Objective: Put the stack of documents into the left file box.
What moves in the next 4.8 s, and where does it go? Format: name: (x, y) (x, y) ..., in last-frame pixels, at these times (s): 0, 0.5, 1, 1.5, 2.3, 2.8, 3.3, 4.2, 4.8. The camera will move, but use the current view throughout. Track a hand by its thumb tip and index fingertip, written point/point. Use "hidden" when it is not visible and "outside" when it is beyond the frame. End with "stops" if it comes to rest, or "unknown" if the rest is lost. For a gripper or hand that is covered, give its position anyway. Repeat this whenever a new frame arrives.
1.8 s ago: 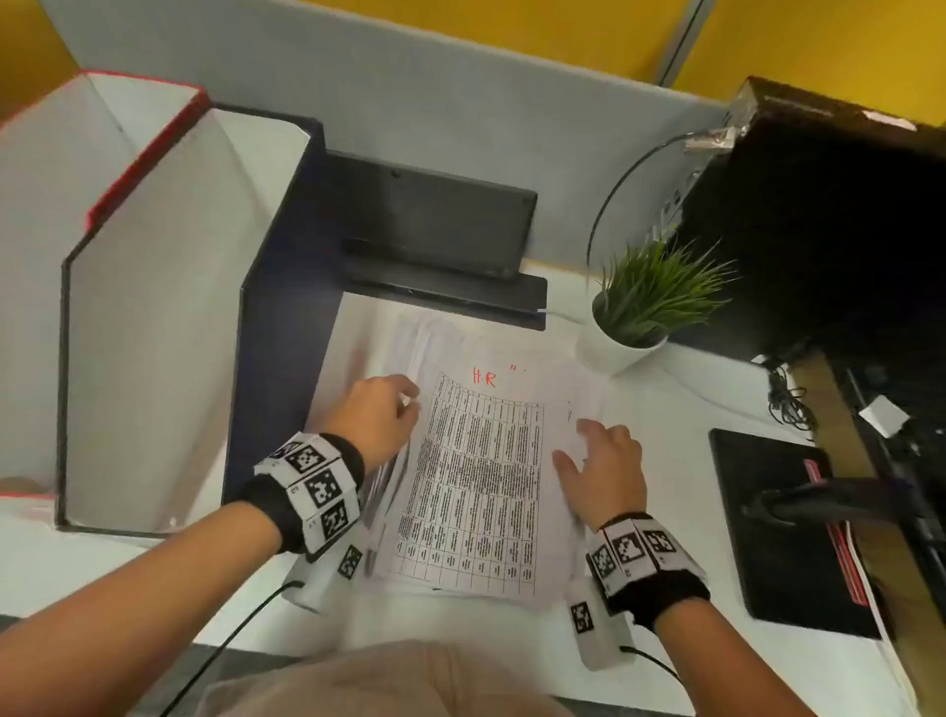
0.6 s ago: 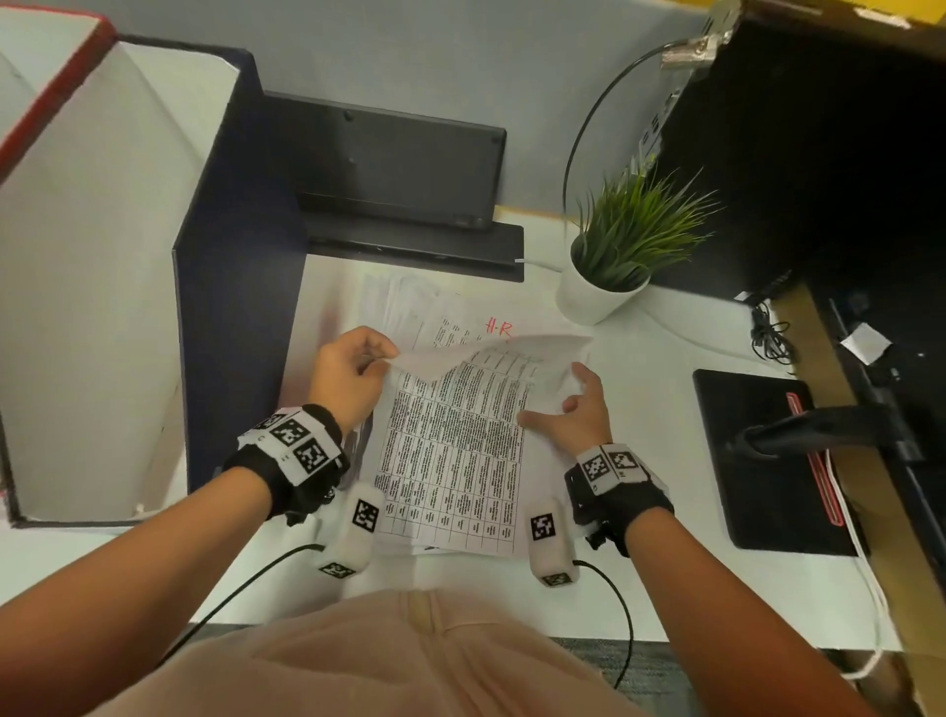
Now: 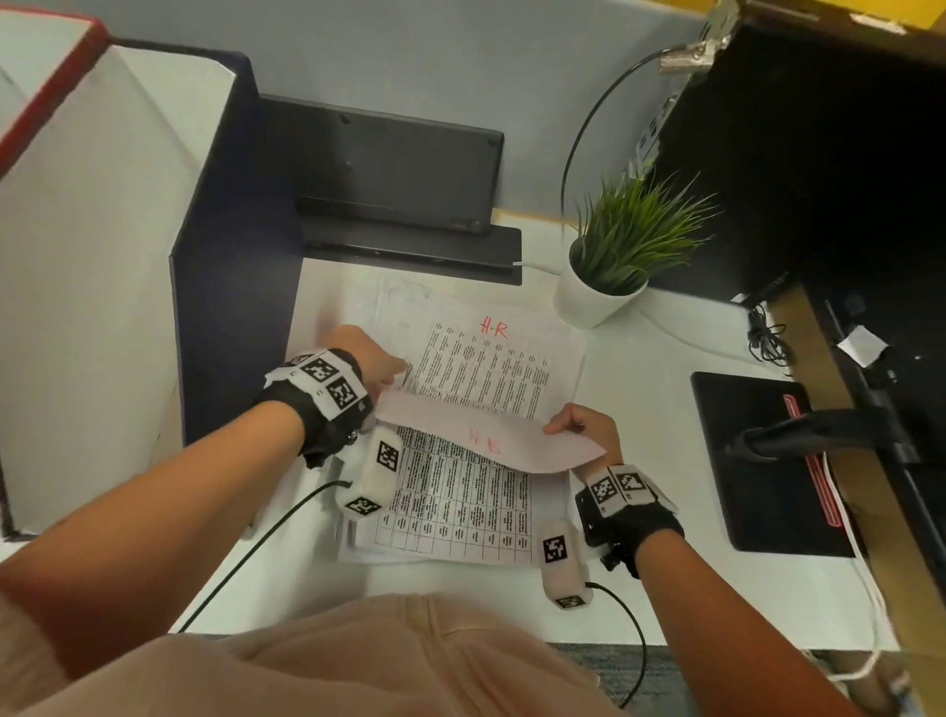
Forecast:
bundle of printed sheets marked HR: (473, 466) (473, 454) (470, 454) (473, 463) (468, 440) (470, 446) (474, 468) (481, 439) (508, 359)
left hand: (406, 359)/(389, 368) (415, 375)/(408, 373) (379, 367)/(400, 362) (416, 370)/(380, 374) (389, 346)/(403, 341) (373, 351)/(388, 370) (416, 375)/(384, 377) (395, 357)/(408, 367) (442, 327)/(438, 298)
right hand: (555, 436)/(560, 434) (562, 431)/(564, 428) (556, 423)/(558, 423) (564, 427)/(570, 429) (570, 426)/(574, 425) (544, 428)/(551, 416) (568, 436)/(570, 437) (540, 422)/(569, 395) (575, 333)/(589, 309)

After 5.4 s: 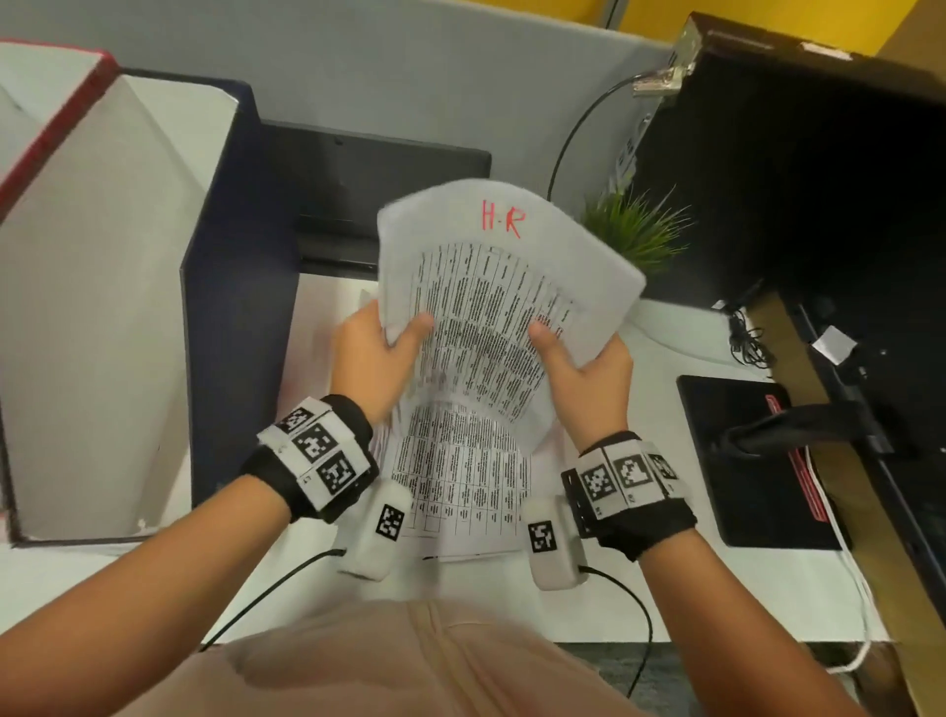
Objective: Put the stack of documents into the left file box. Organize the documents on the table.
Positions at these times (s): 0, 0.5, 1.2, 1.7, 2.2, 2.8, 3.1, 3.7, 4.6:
bundle of printed sheets marked HR: (491, 318) (382, 191) outside (20, 402) outside stops
bundle of printed sheets marked ADMIN: (461, 480) (461, 480) (461, 480) (461, 480) (461, 480) (461, 480) (461, 480) (450, 436) (466, 445)
left hand: (427, 311)/(422, 295) (296, 224)/(264, 256) outside (13, 383)/outside outside (390, 383)/(367, 399) (404, 380)/(380, 385) (378, 365)/(398, 369) (392, 373)/(385, 395)
right hand: (534, 325)/(549, 305) (527, 290)/(542, 255) (509, 434)/(554, 387) (510, 434)/(558, 387) (514, 432)/(556, 385) (506, 432)/(552, 382) (499, 433)/(551, 387) (512, 418)/(559, 368) (553, 429)/(549, 418)

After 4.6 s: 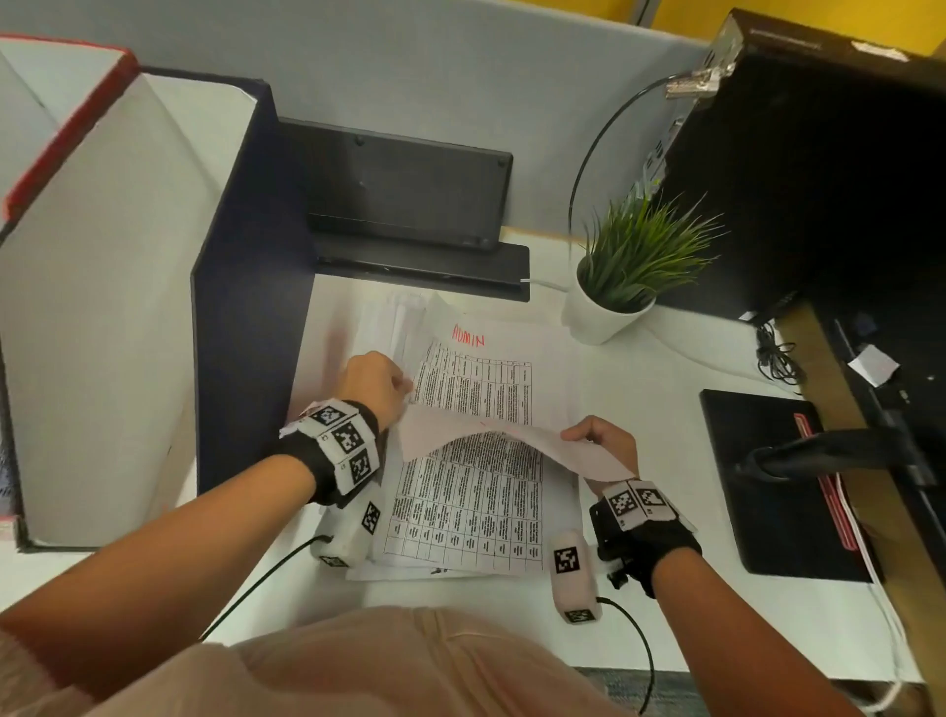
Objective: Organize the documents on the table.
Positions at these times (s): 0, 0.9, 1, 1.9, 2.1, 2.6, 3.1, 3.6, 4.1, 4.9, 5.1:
left hand: (407, 382)/(399, 405) (408, 372)/(397, 387) (425, 380)/(397, 392) (396, 366)/(414, 363) (403, 390)/(415, 391) (400, 377)/(373, 383) (402, 374)/(397, 400) (402, 380)/(423, 383) (433, 387)/(403, 395) (397, 380)/(411, 385) (403, 373)/(423, 357)
right hand: (570, 445)/(567, 435) (571, 444)/(584, 449) (567, 444)/(579, 450) (586, 440)/(587, 441) (554, 429)/(580, 403) (567, 443)/(578, 448) (575, 452)/(582, 448) (545, 438)/(564, 417) (578, 443)/(584, 446) stops

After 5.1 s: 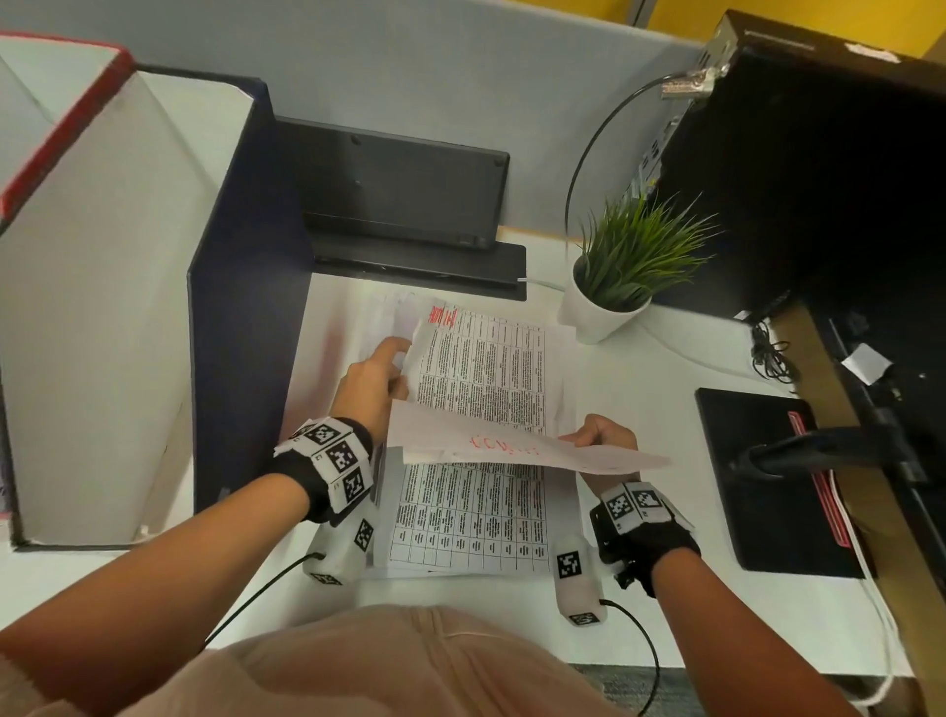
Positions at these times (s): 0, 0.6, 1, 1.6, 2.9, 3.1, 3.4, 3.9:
left hand: (400, 372)/(420, 356) (413, 380)/(434, 378) (392, 356)/(412, 355) (414, 373)/(414, 374) (411, 382)/(404, 399) (418, 371)/(426, 366) (406, 392)/(419, 391) (395, 346)/(414, 378)
right hand: (580, 443)/(582, 447) (565, 448)/(583, 437) (600, 454)/(613, 450) (572, 448)/(570, 429) (570, 448)/(569, 443) (573, 452)/(572, 452) (578, 443)/(583, 435) (575, 444)/(575, 436)

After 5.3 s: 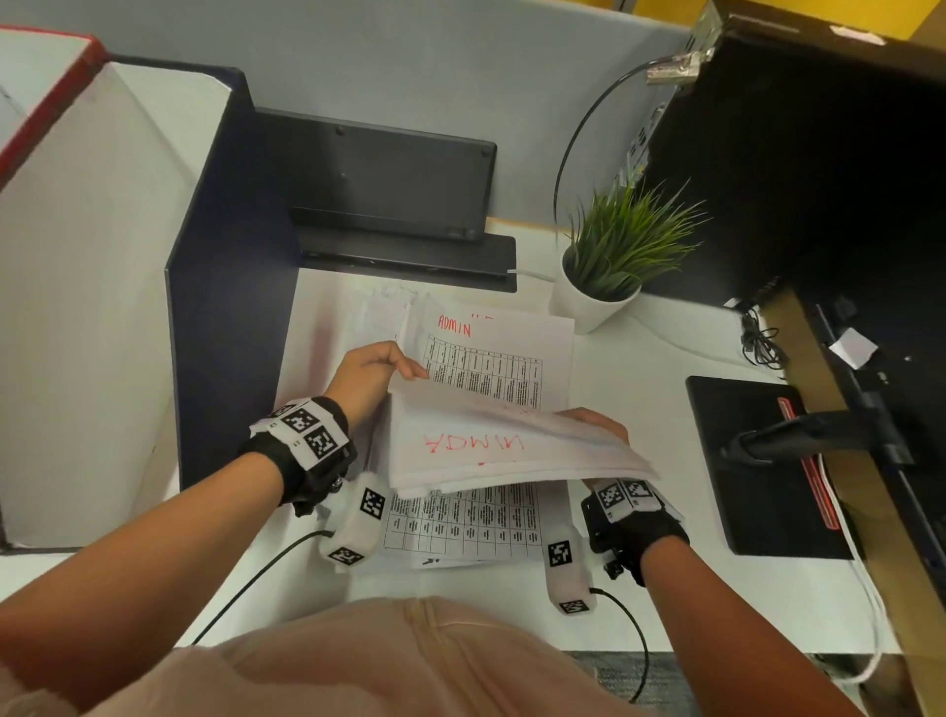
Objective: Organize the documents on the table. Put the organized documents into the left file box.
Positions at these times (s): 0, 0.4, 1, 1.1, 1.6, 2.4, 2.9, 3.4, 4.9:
bundle of printed sheets marked ADMIN: (485, 466) (483, 461) (492, 467) (492, 466) (489, 403) (514, 342) (486, 306) (198, 135) (129, 425)
left hand: (397, 376)/(411, 375) (418, 359)/(411, 360) (413, 386)/(431, 375) (412, 387)/(431, 378) (405, 300)/(447, 321) (458, 321)/(449, 303) (431, 322)/(425, 312) (141, 139)/(122, 123) (154, 128)/(171, 107)

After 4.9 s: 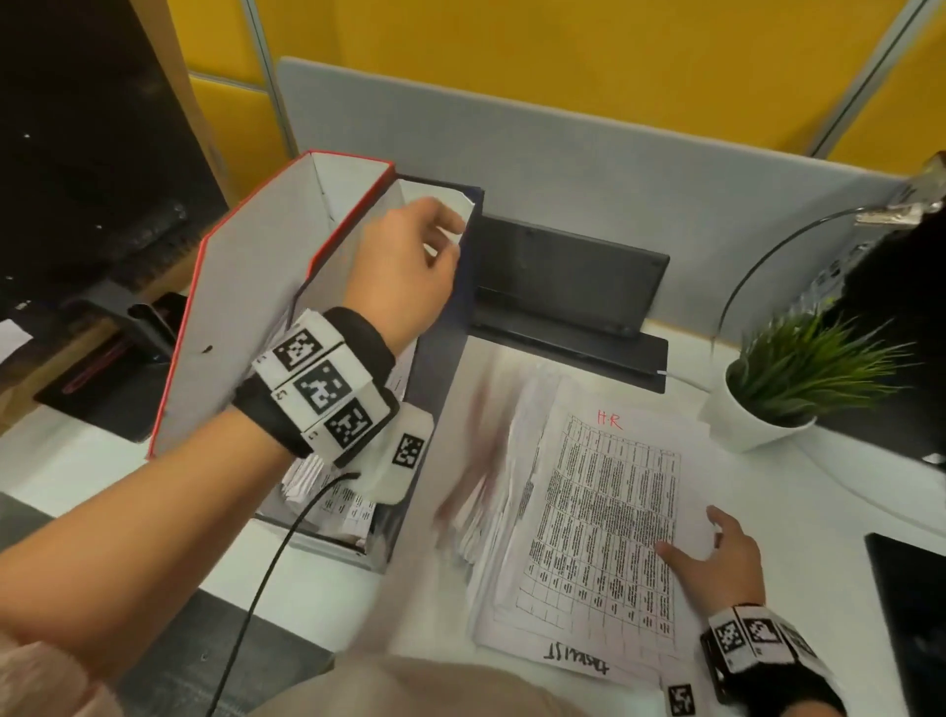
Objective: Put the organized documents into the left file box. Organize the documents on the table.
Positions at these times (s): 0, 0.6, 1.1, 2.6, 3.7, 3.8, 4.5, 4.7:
bundle of printed sheets marked HR: (594, 532) (594, 532) (589, 527) (616, 543) (613, 545) (618, 548) (612, 564) (616, 567)
left hand: (452, 236)/(464, 223) (564, 454)/(525, 465) (543, 425)/(564, 422) (540, 441)/(566, 437) (553, 438)/(564, 432) (551, 441)/(562, 440) (564, 456)/(531, 463) (567, 463)/(532, 462)
right hand: (655, 546)/(709, 512) (637, 548)/(698, 510) (653, 520)/(703, 489) (682, 536)/(698, 521) (697, 554)/(723, 563) (682, 545)/(705, 546) (706, 565)/(710, 551) (708, 570)/(713, 552)

